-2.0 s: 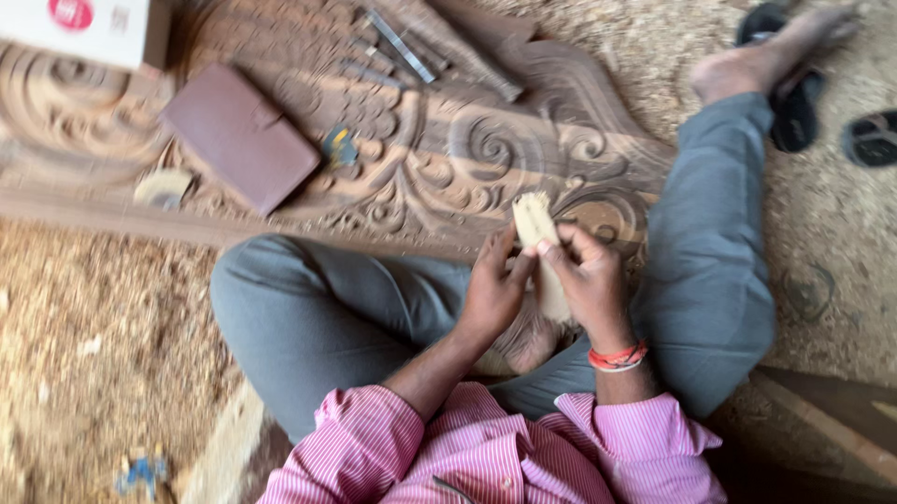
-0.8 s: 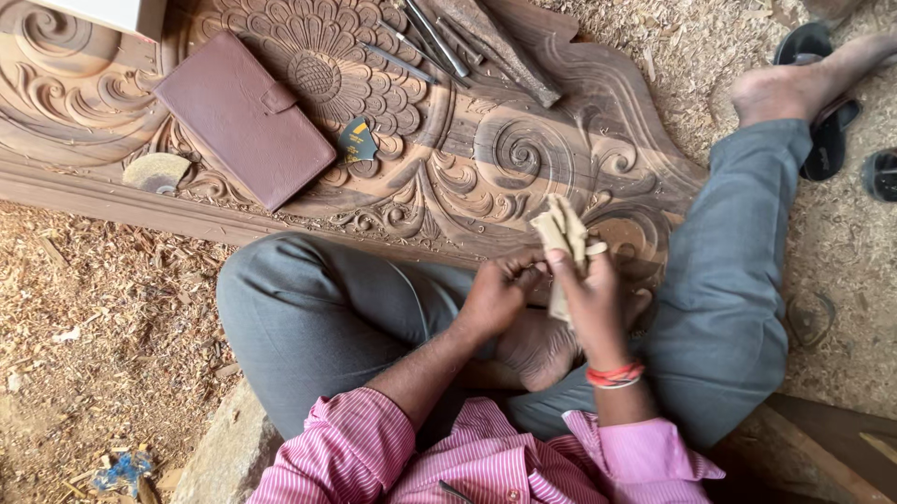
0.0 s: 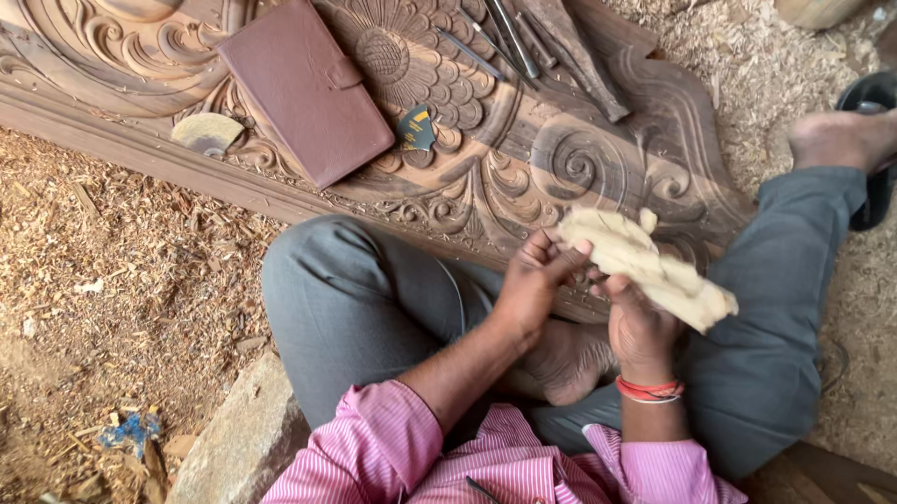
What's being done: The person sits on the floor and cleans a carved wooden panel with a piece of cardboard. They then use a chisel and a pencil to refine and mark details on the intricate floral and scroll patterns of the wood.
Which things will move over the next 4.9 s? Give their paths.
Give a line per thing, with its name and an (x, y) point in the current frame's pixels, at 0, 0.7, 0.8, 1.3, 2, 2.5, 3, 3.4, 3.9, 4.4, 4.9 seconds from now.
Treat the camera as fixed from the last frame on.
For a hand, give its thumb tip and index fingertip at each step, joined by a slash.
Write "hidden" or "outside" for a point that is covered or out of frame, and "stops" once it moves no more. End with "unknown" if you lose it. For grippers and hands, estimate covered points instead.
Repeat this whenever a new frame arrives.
torn beige cardboard piece: (642, 263) (389, 209) (447, 230) (511, 260) (594, 283) (623, 306) (575, 238) (574, 128) (538, 195) (538, 182) (523, 236)
left hand: (586, 245)/(583, 235) (223, 117)/(199, 95) (245, 111)/(223, 89) (311, 94)/(306, 78) (493, 217)/(510, 178) (486, 243)/(520, 162) (438, 119)/(445, 91) (438, 138)/(447, 69) (433, 140)/(450, 64) (460, 147)/(454, 57) (461, 158)/(458, 58)
right hand: (620, 273)/(625, 243) (407, 217)/(383, 188) (473, 238)/(442, 209) (550, 259)/(518, 235) (594, 288)/(593, 269) (645, 326)/(628, 293) (577, 229)/(574, 212) (562, 146)/(562, 128) (542, 187)/(548, 175) (539, 201)/(534, 174) (530, 228)/(541, 218)

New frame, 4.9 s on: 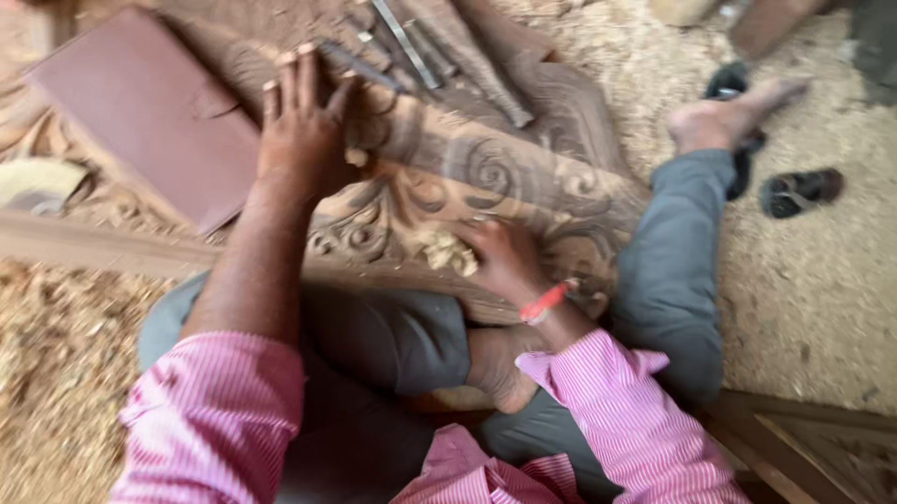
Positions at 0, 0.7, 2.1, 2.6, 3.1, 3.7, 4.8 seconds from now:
torn beige cardboard piece: (447, 249) (395, 229) (532, 233) (495, 279) (548, 275) (786, 422) (666, 316)
left hand: (370, 173)/(351, 66) (351, 137)/(361, 74) (368, 192)/(334, 66) (357, 192)/(326, 64) (354, 190)/(324, 54) (372, 172)/(350, 35) (368, 134)/(302, 120)
right hand: (453, 241)/(462, 228) (418, 207)/(420, 199) (524, 239)/(534, 225) (549, 253)/(553, 238) (570, 288)/(564, 279) (744, 395)/(754, 382) (621, 305)/(626, 298)

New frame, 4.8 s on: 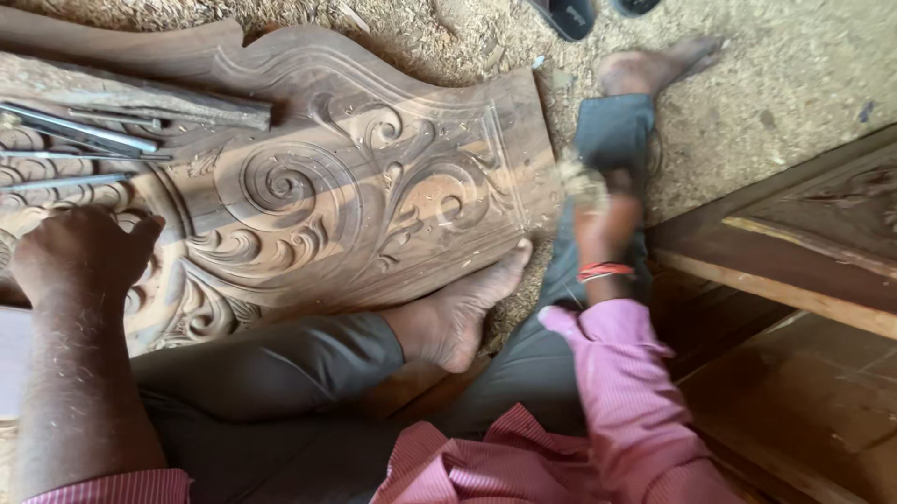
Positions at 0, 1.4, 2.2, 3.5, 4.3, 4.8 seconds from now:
torn beige cardboard piece: (582, 185) (486, 223) (413, 215) (284, 124) (274, 43) (174, 20)
rough wooden stick mallet: (133, 95) (133, 95) (133, 95) outside outside outside
thick shiny steel chisel: (81, 129) (81, 129) (81, 129) (81, 129) (51, 133) (62, 133)
short dark metal chisel: (115, 118) (115, 118) (115, 118) (115, 118) (90, 144) (76, 159)
left hand: (171, 218)/(104, 246) (166, 196)/(110, 243) (158, 194)/(112, 247) (146, 276)/(154, 236) (145, 198)/(175, 136) (163, 191)/(166, 171)
right hand: (535, 202)/(539, 191) (519, 204)/(528, 206) (422, 206)/(425, 185) (260, 133)/(240, 117) (290, 60)/(294, 41) (204, 26)/(213, 22)

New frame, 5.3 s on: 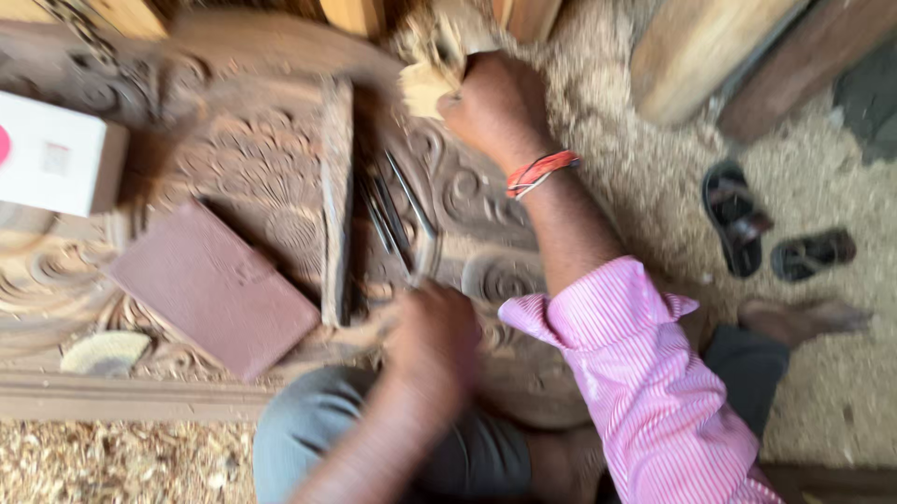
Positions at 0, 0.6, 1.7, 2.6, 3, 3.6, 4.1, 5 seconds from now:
torn beige cardboard piece: (430, 73) (451, 150) (532, 181) (606, 248) (634, 245) (650, 300) (636, 316) (483, 229)
left hand: (462, 345)/(443, 325) (426, 235)/(395, 189) (409, 223)/(412, 179) (418, 231)/(410, 186) (414, 226)/(406, 182) (416, 228)/(397, 181) (405, 225)/(383, 182) (399, 214)/(411, 184)
right hand: (437, 99)/(444, 93) (476, 169)/(483, 166) (521, 190)/(528, 169) (607, 254)/(608, 237) (633, 256)/(645, 251) (653, 306)/(656, 295) (642, 315)/(654, 309) (469, 237)/(457, 216)

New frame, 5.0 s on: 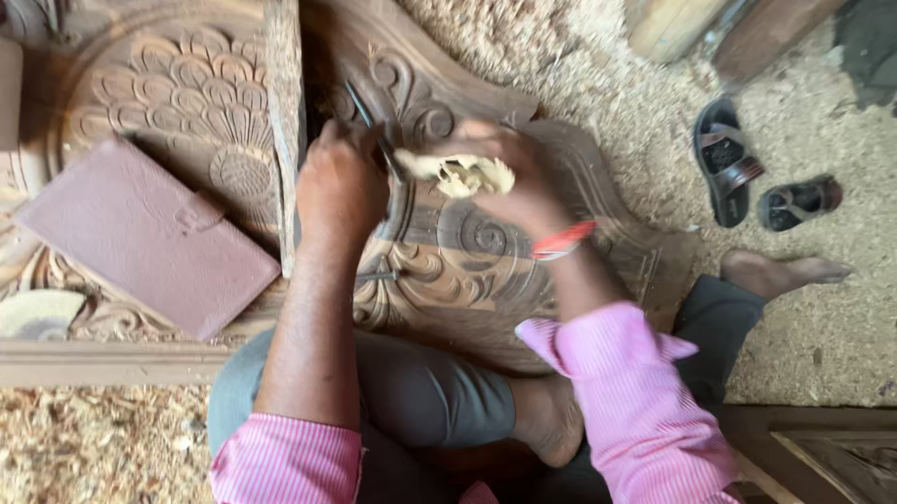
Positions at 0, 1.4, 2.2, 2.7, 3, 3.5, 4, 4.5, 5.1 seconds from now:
torn beige cardboard piece: (460, 172) (480, 254) (528, 232) (539, 242) (522, 262) (497, 308) (569, 269) (607, 220) (516, 173)
left hand: (367, 156)/(380, 123) (388, 161)/(402, 159) (385, 179)/(404, 173) (411, 194)/(441, 183) (432, 220)/(459, 184) (420, 227)/(449, 182) (430, 225)/(446, 178) (437, 220)/(439, 183) (442, 221)/(449, 184)
right hand: (445, 182)/(431, 157) (498, 262)/(491, 249) (527, 232)/(535, 233) (540, 247)/(550, 245) (512, 258)/(512, 235) (500, 295)/(504, 289) (573, 268)/(579, 267) (587, 225)/(592, 221) (517, 167)/(521, 155)

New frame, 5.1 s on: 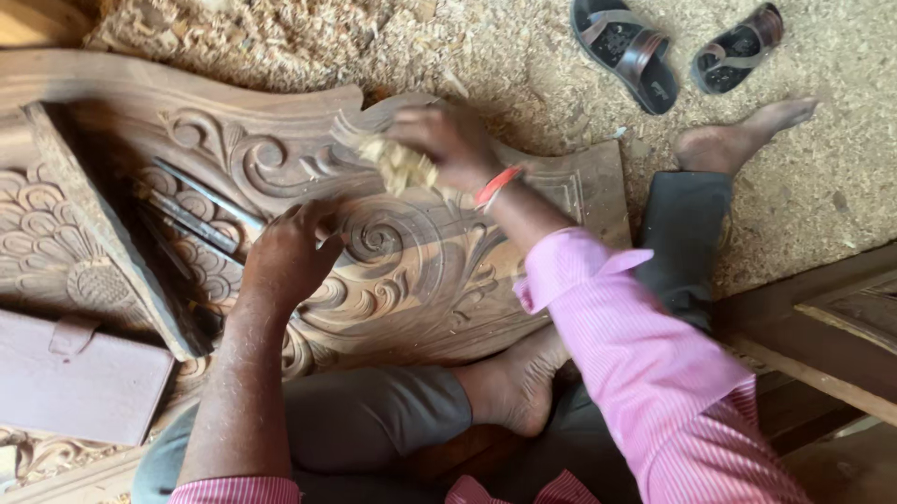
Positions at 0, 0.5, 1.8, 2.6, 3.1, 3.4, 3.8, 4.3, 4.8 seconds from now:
torn beige cardboard piece: (397, 161) (378, 190) (507, 262) (561, 241) (654, 191) (690, 190) (737, 213) (613, 189) (550, 178)
left hand: (340, 239)/(333, 201) (343, 242)/(333, 203) (340, 234)/(324, 205) (335, 229)/(318, 196) (336, 237)/(327, 211) (309, 236)/(298, 224) (301, 277)/(292, 245) (220, 205)/(212, 181) (240, 208)/(235, 186)
right hand: (394, 155)/(393, 142) (368, 166)/(364, 167) (544, 261)/(539, 257) (584, 238)/(602, 217) (639, 183)/(649, 185) (642, 190)/(645, 181) (677, 205)/(677, 195) (563, 186)/(568, 167) (507, 190)/(509, 166)

